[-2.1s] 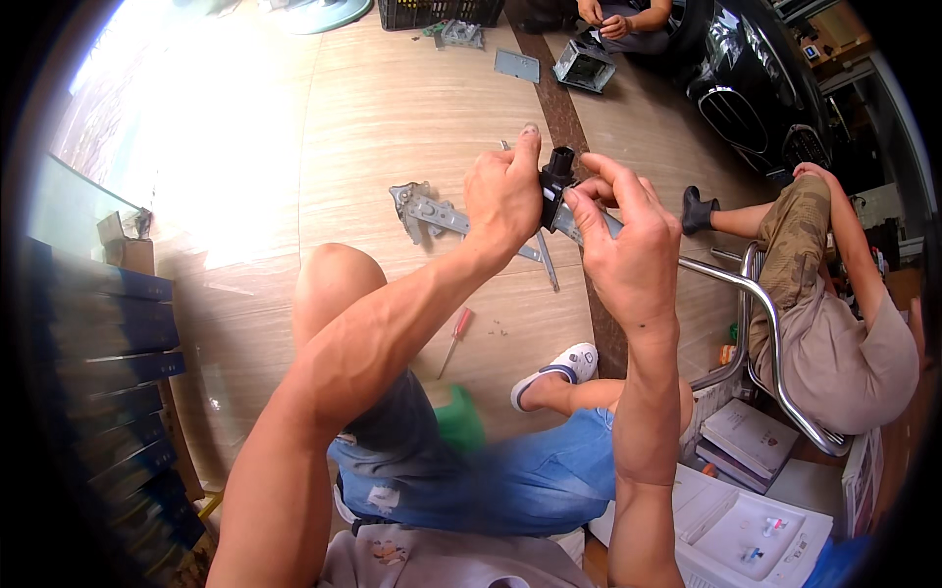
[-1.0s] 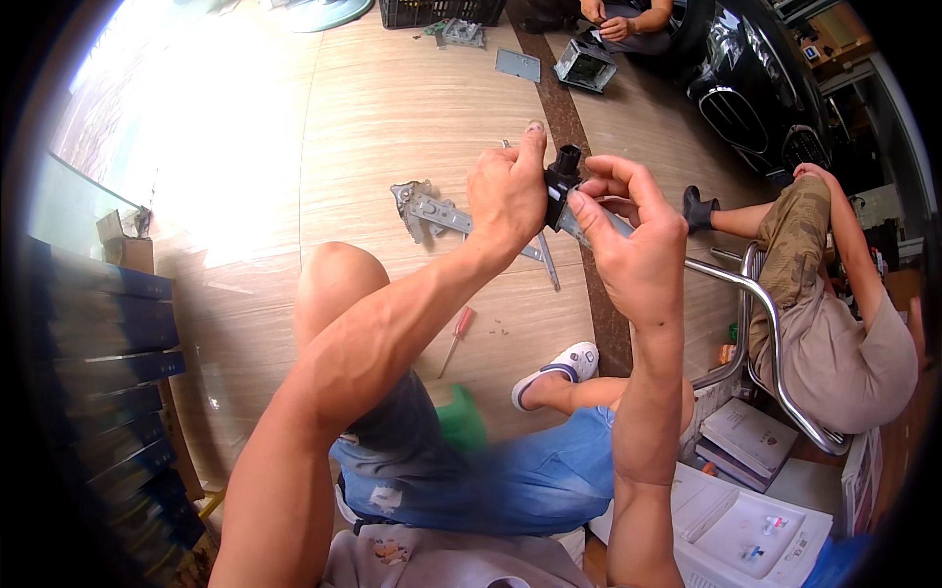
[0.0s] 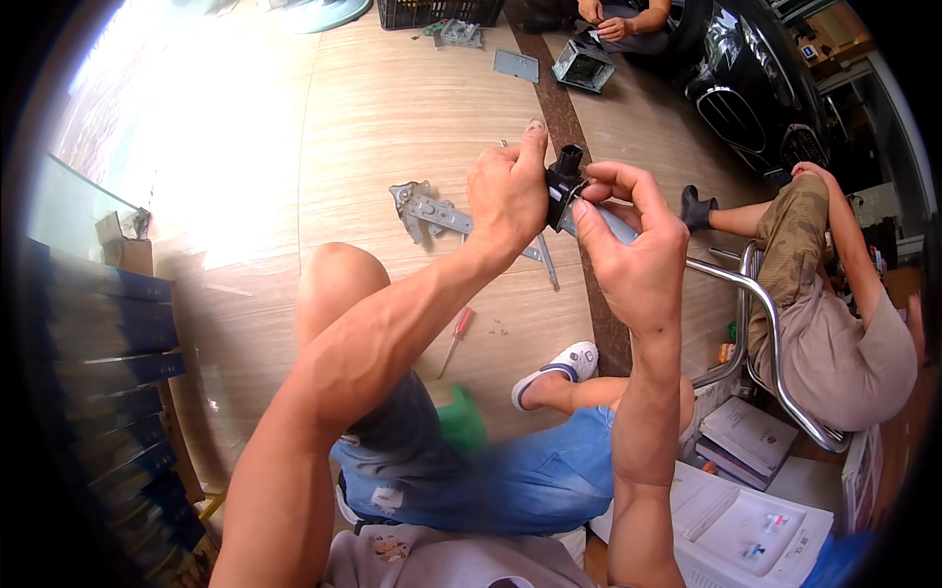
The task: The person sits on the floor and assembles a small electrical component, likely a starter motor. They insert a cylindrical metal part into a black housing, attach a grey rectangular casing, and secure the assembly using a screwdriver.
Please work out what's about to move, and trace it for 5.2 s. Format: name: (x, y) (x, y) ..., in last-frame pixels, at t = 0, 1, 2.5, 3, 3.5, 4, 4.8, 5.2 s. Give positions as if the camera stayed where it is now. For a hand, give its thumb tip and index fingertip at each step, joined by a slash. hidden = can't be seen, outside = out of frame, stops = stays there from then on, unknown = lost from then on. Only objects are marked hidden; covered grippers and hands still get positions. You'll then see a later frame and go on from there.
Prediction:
grey and black electric motor: (571, 206) (569, 206) (570, 205) (557, 195) (537, 194) (543, 191) (461, 138) (417, 127)
left hand: (536, 123)/(535, 180) (541, 125)/(539, 181) (544, 128)/(528, 188) (537, 132)/(542, 178) (504, 123)/(520, 159) (513, 117)/(512, 166) (458, 85)/(476, 127) (412, 96)/(434, 136)
right hand: (583, 207)/(595, 170) (586, 199)/(596, 168) (575, 213)/(602, 169) (579, 201)/(597, 174) (558, 196)/(581, 170) (553, 191)/(581, 163) (531, 319)/(527, 327) (498, 338)/(504, 335)

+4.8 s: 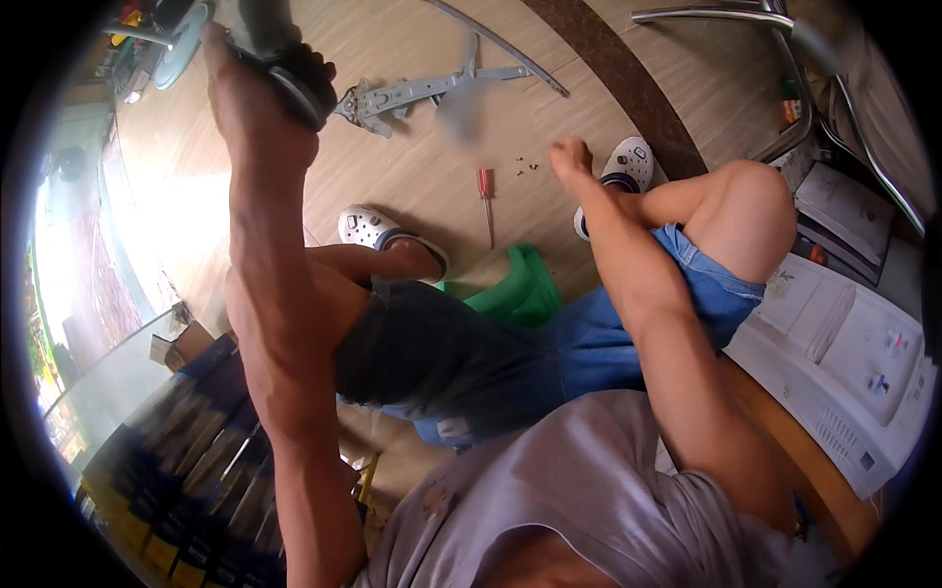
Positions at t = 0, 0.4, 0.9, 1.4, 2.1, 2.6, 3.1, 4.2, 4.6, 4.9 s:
grey and black electric motor: (280, 51) (226, 91) (243, 76) (256, 69) (310, 47) (371, 4) (395, 0) stops
small metal screw: (533, 166) (533, 166) (528, 170) (528, 167) (544, 143) outside outside outside stops
left hand: (222, 29)/(290, 28) (200, 78)/(244, 81) (217, 58)/(255, 62) (234, 61)/(280, 62) (240, 26)/(318, 23) outside outside outside outside outside
right hand: (555, 142)/(557, 152) (535, 177)/(540, 170) (527, 176)/(531, 163) (529, 172)/(532, 168) (553, 124)/(552, 125) outside (425, 1)/outside (410, 1)/outside outside (419, 4)/outside

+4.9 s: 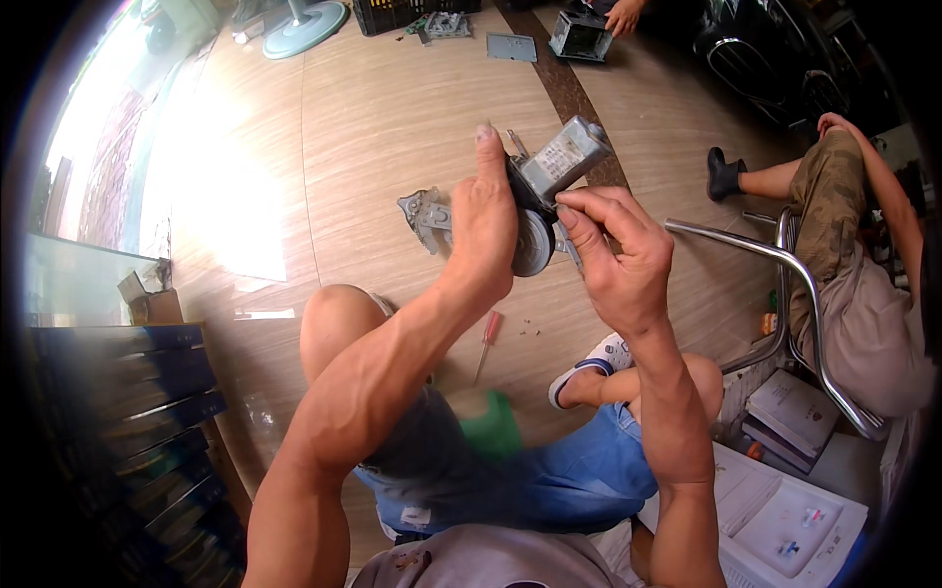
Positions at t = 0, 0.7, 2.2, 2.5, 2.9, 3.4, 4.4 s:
grey and black electric motor: (542, 182) (545, 183) (542, 186) (539, 190) (542, 194) (540, 196) (545, 202)
small metal screw: (556, 203) (558, 204) (550, 205) (550, 212) (551, 216) (548, 215) (545, 224)
left hand: (488, 127)/(547, 171) (490, 125)/(545, 171) (478, 121)/(530, 190) (478, 124)/(507, 201) stops
right hand: (567, 211)/(567, 195) (564, 207)/(561, 200) (555, 209)/(555, 207) (557, 224)/(560, 213) (557, 227)/(562, 219) (553, 223)/(559, 215) (554, 235)/(555, 225)

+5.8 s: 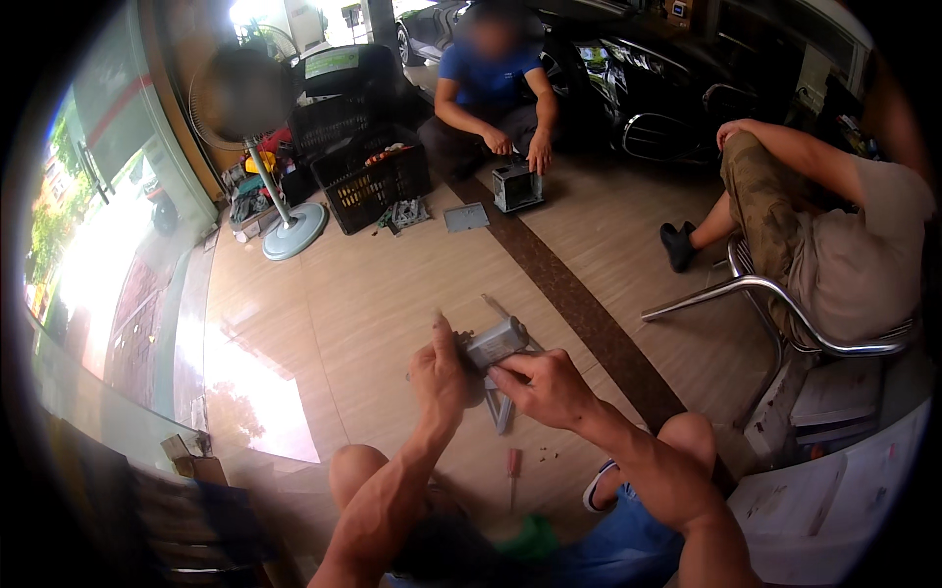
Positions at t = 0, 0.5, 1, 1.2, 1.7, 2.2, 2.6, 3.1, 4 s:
grey and black electric motor: (483, 351) (484, 351) (478, 349) (440, 346) (403, 362) (396, 376) (420, 364) (479, 362) (517, 379)
red-handled screwdriver: (514, 473) (514, 473) (514, 473) (514, 473) (514, 473) (511, 485) (513, 473) (575, 312) (655, 306)
left hand: (435, 314)/(463, 356) (435, 314)/(455, 359) (428, 311)/(452, 354) (388, 311)/(432, 343) (355, 333)/(394, 346) (349, 342)/(390, 349) (370, 333)/(407, 346) (437, 322)/(472, 352) (485, 333)/(507, 371)
right hand: (496, 375)/(496, 368) (496, 375)/(498, 370) (489, 373)/(496, 374) (489, 368)/(494, 371) (503, 454)/(525, 438) (498, 460)/(513, 445) (507, 448)/(515, 441) (598, 253)/(595, 234) (696, 266)/(677, 270)

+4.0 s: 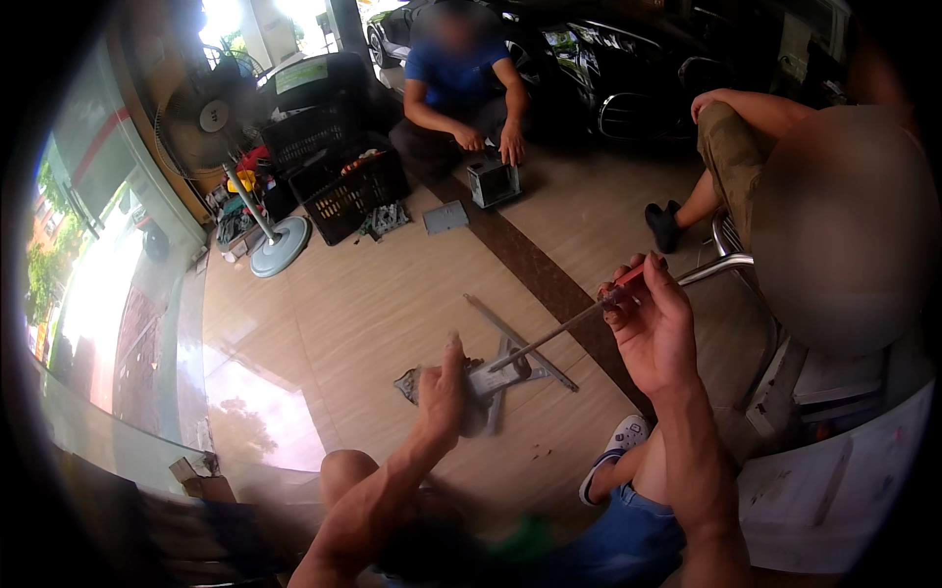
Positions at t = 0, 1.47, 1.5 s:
red-handled screwdriver: (586, 313) (609, 300) (610, 300)
right hand: (659, 255)/(639, 261) (690, 275)/(682, 234) (694, 275)/(684, 233)

